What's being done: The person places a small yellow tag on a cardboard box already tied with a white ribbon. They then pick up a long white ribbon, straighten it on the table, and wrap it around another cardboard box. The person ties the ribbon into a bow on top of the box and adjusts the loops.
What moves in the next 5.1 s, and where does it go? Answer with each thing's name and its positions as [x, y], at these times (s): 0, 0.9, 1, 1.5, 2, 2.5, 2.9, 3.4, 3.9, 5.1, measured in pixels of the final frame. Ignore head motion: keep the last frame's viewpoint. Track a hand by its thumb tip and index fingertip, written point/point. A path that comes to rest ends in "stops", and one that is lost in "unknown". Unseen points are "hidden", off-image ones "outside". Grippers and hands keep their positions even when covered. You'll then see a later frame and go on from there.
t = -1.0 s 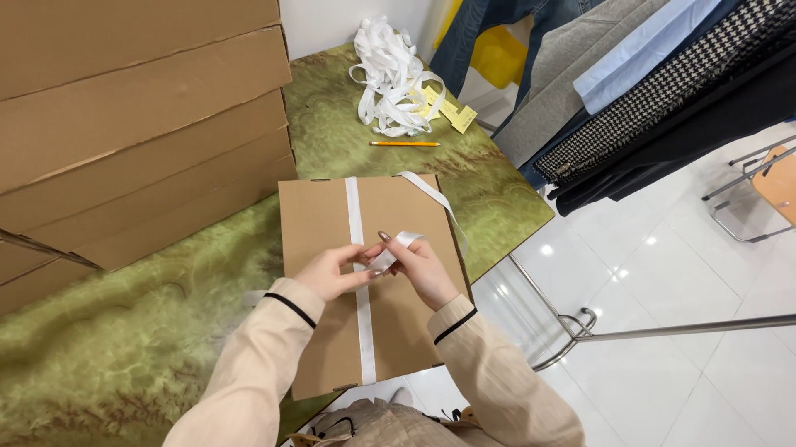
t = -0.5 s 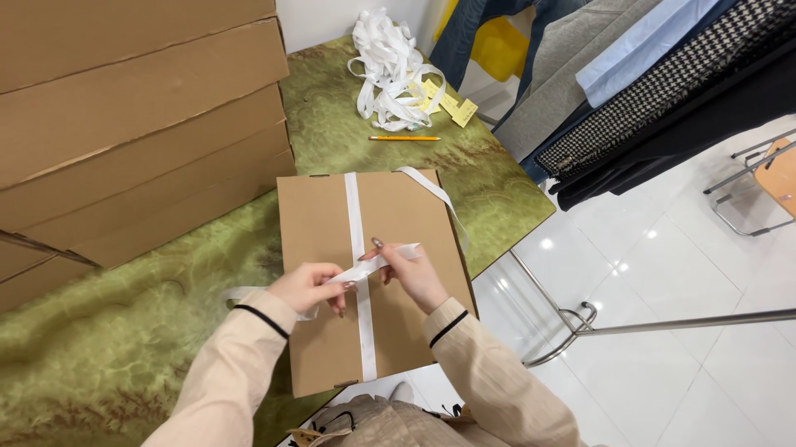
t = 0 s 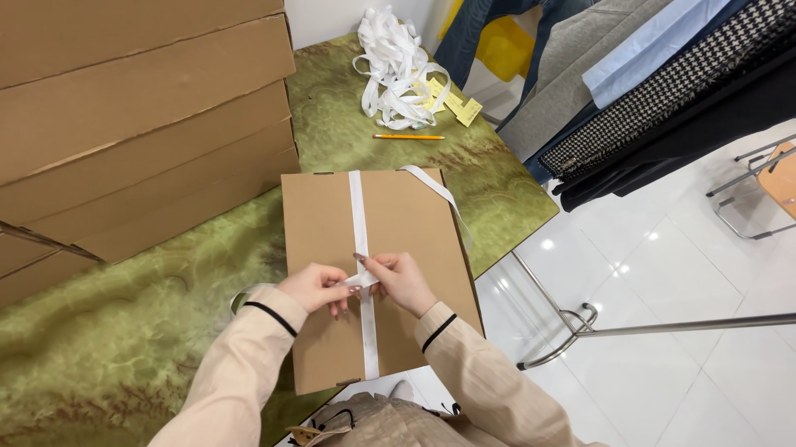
left hand: [352, 291]/[353, 295] [332, 295]/[334, 305] [330, 296]/[333, 306] [330, 301]/[333, 311] [341, 297]/[342, 307] [362, 290]/[365, 297] [368, 286]/[367, 295] [372, 285]/[373, 292] [335, 291]/[334, 294] [370, 284]/[367, 251]
right hand: [361, 260]/[363, 279] [363, 292]/[376, 282] [360, 296]/[373, 284] [358, 293]/[369, 291] [368, 291]/[372, 295] [370, 289]/[368, 293] [393, 277]/[393, 282] [392, 280]/[392, 286] [486, 262]/[485, 266] [533, 266]/[531, 269]

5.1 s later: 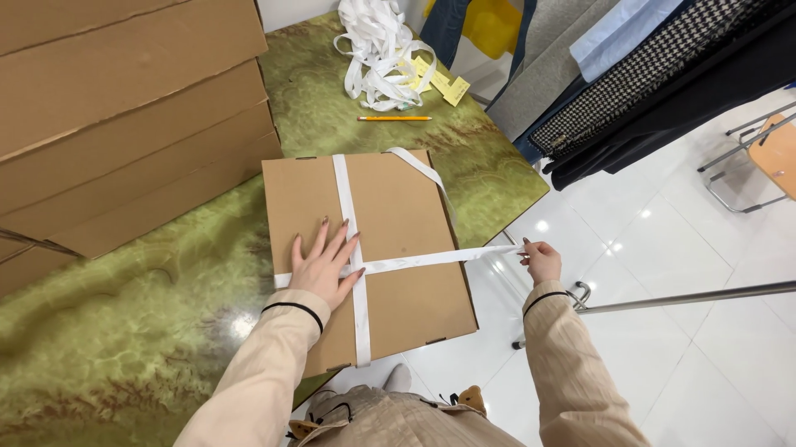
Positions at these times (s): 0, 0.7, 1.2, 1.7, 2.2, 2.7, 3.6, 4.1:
left hand: [361, 270]/[357, 237] [360, 273]/[356, 241] [360, 273]/[357, 242] [359, 275]/[355, 243] [359, 275]/[355, 244] [354, 268]/[341, 240] [368, 241]/[364, 246] [359, 235]/[367, 245]
right hand: [525, 246]/[523, 250] [485, 202]/[492, 198] [420, 171]/[430, 164] [415, 172]/[417, 173] [407, 169]/[406, 170] [371, 187]/[368, 183] [401, 214]/[400, 210] [372, 221]/[367, 221]

